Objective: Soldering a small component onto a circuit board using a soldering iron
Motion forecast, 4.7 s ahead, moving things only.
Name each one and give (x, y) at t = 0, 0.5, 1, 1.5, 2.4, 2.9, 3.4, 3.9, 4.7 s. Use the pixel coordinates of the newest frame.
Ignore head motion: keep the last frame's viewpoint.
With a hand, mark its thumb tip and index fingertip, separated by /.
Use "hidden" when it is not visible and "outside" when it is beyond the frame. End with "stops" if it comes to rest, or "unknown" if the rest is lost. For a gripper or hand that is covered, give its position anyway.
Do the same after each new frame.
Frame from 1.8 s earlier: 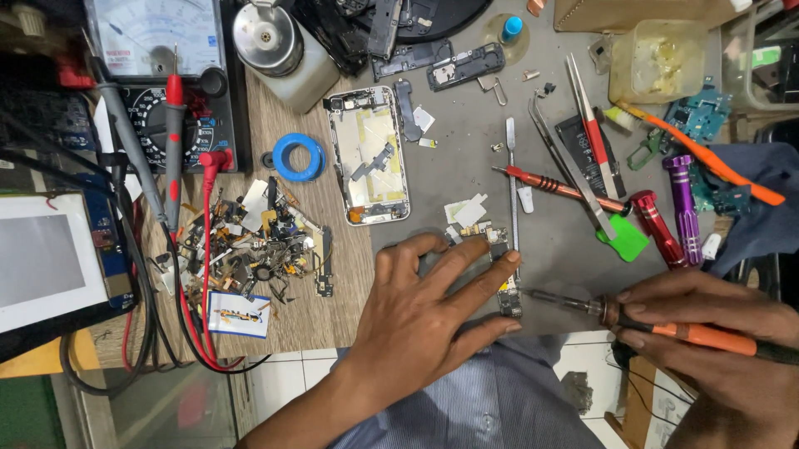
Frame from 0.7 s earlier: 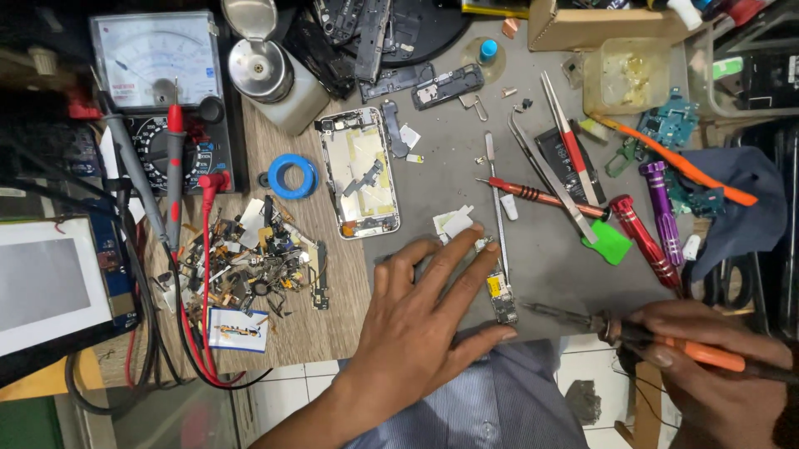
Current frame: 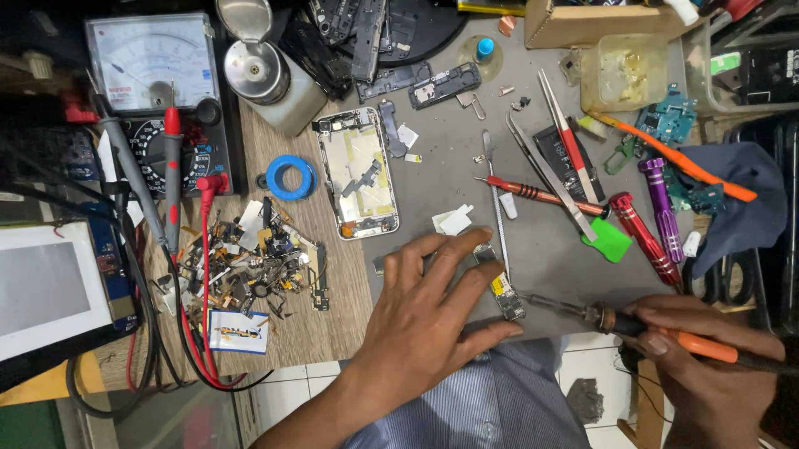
left hand: (521, 327)/(498, 269) (522, 326)/(496, 269) (521, 327)/(498, 269) (520, 326)/(498, 269) (519, 328)/(488, 276) stops
right hand: (640, 324)/(645, 309) (637, 318)/(645, 304) (647, 314)/(646, 299) (656, 320)/(657, 301) (637, 313)/(644, 296) (640, 311)/(641, 297) (646, 316)/(648, 302) (640, 317)/(646, 299) (636, 323)/(645, 302)

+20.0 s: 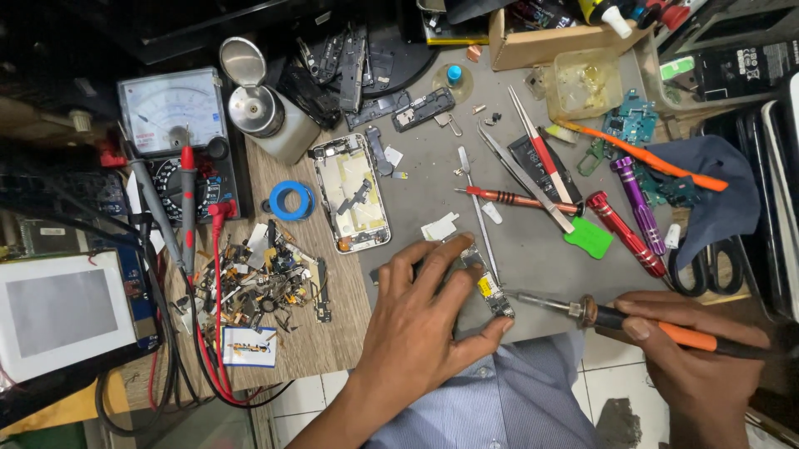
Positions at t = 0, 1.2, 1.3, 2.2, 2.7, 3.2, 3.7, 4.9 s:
orange-handled soldering iron: (640, 324) outside outside (693, 66) (691, 64) (693, 65) (692, 64) (685, 66)
left hand: (506, 320)/(476, 278) (509, 333)/(483, 274) (505, 335)/(481, 277) (496, 340)/(485, 283) (497, 341)/(486, 284) (500, 343)/(487, 282) stops
right hand: (624, 311)/(628, 304) outside outside (663, 51)/(676, 63) (663, 50)/(678, 61) (661, 53)/(678, 64) (665, 50)/(677, 61) (664, 52)/(676, 77)

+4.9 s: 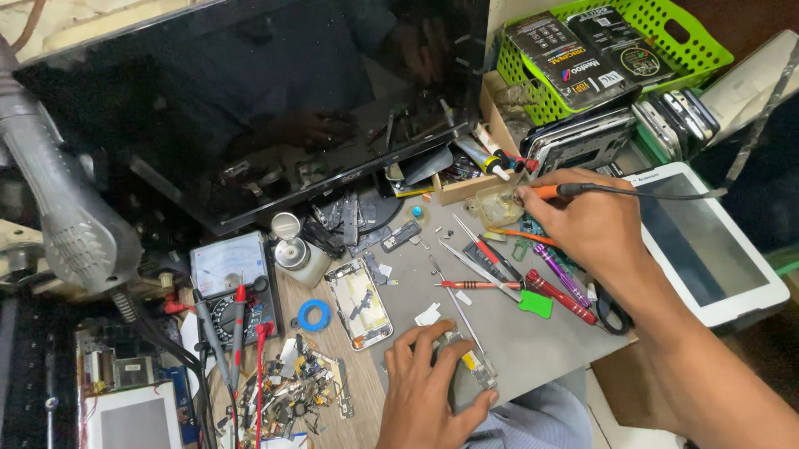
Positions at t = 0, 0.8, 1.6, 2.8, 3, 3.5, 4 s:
orange-handled soldering iron: (542, 192) (544, 191) (574, 195) (634, 203) (655, 217) (624, 244) (612, 251)
translucent yellowish flux container: (498, 206) (498, 206) (498, 204) (500, 204) (494, 220) (480, 245) (483, 227)
left hand: (493, 395)/(472, 350) (494, 394)/(474, 350) (487, 222)/(478, 186) (496, 226)/(494, 223) (488, 250)/(488, 248) (474, 271)/(467, 223) (471, 258)/(482, 210)
right hand: (528, 187)/(541, 198) (527, 187)/(542, 197) (555, 188)/(556, 190) (610, 194)/(615, 190) (636, 207)/(639, 197) (609, 233)/(610, 229) (591, 237)/(599, 233)

